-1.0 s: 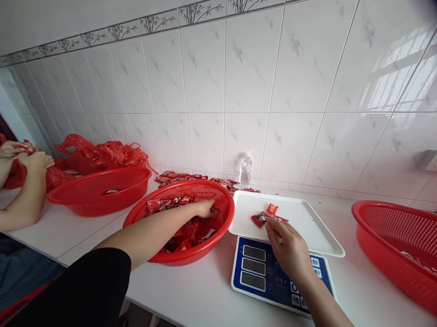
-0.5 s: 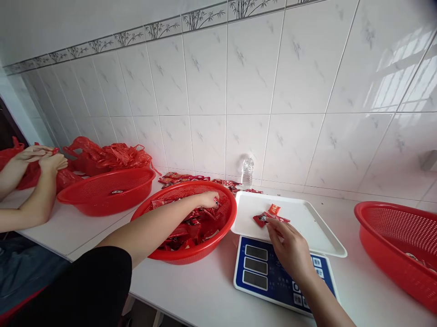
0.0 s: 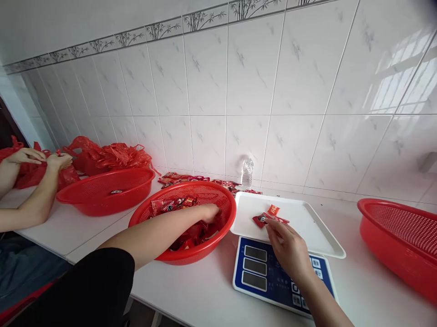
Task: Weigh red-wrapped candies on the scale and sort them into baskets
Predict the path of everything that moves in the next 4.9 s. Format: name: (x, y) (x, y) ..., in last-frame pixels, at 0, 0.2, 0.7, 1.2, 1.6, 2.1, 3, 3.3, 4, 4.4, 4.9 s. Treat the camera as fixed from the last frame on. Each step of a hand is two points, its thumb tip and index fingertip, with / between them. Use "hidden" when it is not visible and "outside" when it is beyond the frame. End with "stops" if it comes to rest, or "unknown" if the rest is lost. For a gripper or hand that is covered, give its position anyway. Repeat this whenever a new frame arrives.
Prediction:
small bunch of red candies: (268, 217) (268, 217) (268, 217) (268, 217) (268, 217) (268, 217) (268, 217) (268, 217) (264, 208) hidden hidden
red candy packets: hidden (212, 199) (246, 211) (250, 211) stops
right hand: (270, 228)/(264, 222) (273, 226)/(267, 221) (294, 216)/(292, 213) (297, 214)/(294, 211) (297, 215)/(293, 211) (292, 217)/(289, 215) (278, 217)/(277, 208) (252, 219)/(256, 202) (256, 216)/(262, 198) (293, 202)/(300, 188) (417, 236)/(428, 232)

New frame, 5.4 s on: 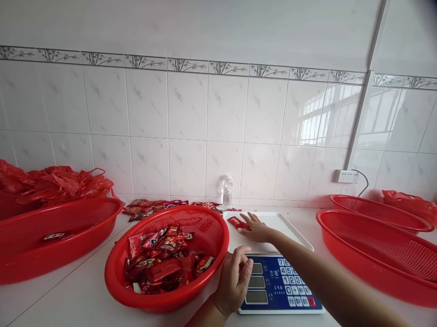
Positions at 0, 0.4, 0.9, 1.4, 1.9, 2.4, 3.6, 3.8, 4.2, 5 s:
red candy packets: (238, 223) (236, 222) (304, 202) hidden hidden hidden hidden hidden hidden hidden
handful of red-wrapped candies: hidden hidden hidden hidden hidden hidden (214, 228) (233, 213) (249, 229) (249, 229)
left hand: (249, 263)/(250, 252) (251, 263)/(254, 253) (252, 261)/(254, 253) (253, 263)/(256, 256) (226, 280)/(227, 257) (146, 283)/(149, 274) (214, 224)/(209, 230) (229, 210)/(226, 216) (249, 205)/(245, 201) (202, 251)/(210, 234)
right hand: (237, 230)/(240, 214) (234, 229)/(235, 226) (307, 208)/(302, 203) (320, 217)/(319, 212) (258, 242)/(255, 233) (262, 247)/(258, 239) (266, 243)/(260, 239) stops

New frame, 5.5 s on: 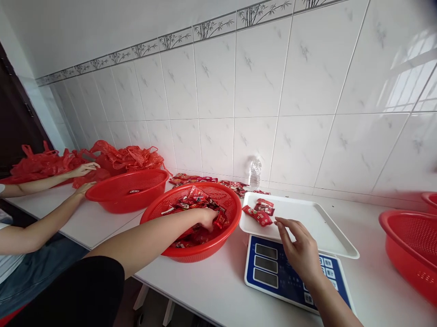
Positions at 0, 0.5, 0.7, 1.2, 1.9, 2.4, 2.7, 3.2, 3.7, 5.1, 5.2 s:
handful of red-wrapped candies: (260, 212) (260, 212) (260, 212) (268, 205) (268, 207) (271, 214) (275, 213) (274, 203) (262, 217) (173, 166) (161, 165)
left hand: (215, 234)/(217, 223) (221, 192)/(227, 188) (251, 199)/(252, 192) (281, 226)/(279, 207) (282, 205)/(279, 202) (273, 231)/(273, 200) (279, 229)/(278, 214) (279, 208)/(278, 198) (264, 229)/(264, 215) (177, 171)/(171, 166) (167, 169)/(159, 164)

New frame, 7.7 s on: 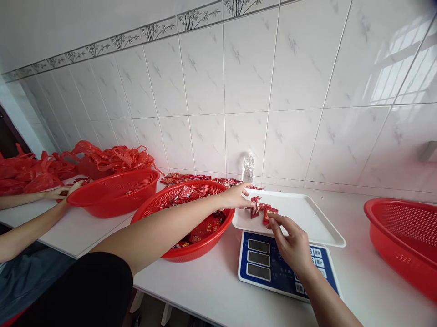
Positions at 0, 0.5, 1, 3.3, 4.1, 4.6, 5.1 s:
left hand: (256, 206)/(253, 186) (211, 226)/(214, 218) (221, 199)/(228, 198) (245, 264)/(240, 272) (239, 230)/(239, 238) (246, 238)/(246, 245) (246, 238)/(246, 245)

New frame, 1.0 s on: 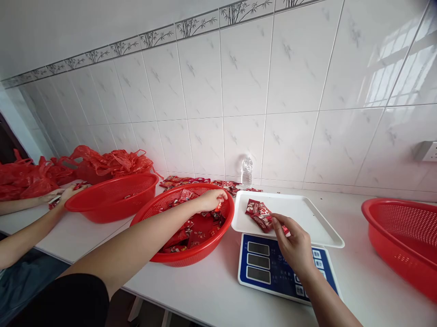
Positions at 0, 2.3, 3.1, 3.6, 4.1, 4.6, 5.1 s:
left hand: (220, 203)/(227, 201) (245, 268)/(240, 277) (238, 234)/(239, 242) (245, 241)/(245, 248) stops

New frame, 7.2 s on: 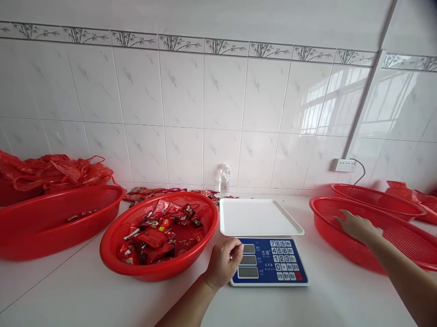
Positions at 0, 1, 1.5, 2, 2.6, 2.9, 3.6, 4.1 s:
red plastic basket of candies: (160, 235) (167, 248) (170, 236) (178, 235) stops
red-wrapped candy packet: hidden hidden hidden hidden hidden (195, 222) (240, 220) (240, 220)
left hand: (242, 246)/(241, 255) (150, 320)/(172, 300) (161, 295)/(172, 288) (200, 242)/(201, 245) (194, 236)/(195, 232) (201, 217)/(187, 221) (216, 194)/(215, 197) (199, 254)/(208, 239)
right hand: (331, 207)/(339, 210) (254, 228)/(251, 222) (254, 229)/(250, 222) (253, 230)/(248, 223) (253, 230)/(248, 224) (252, 229)/(246, 224) (256, 227)/(250, 222) (255, 227)/(250, 222)

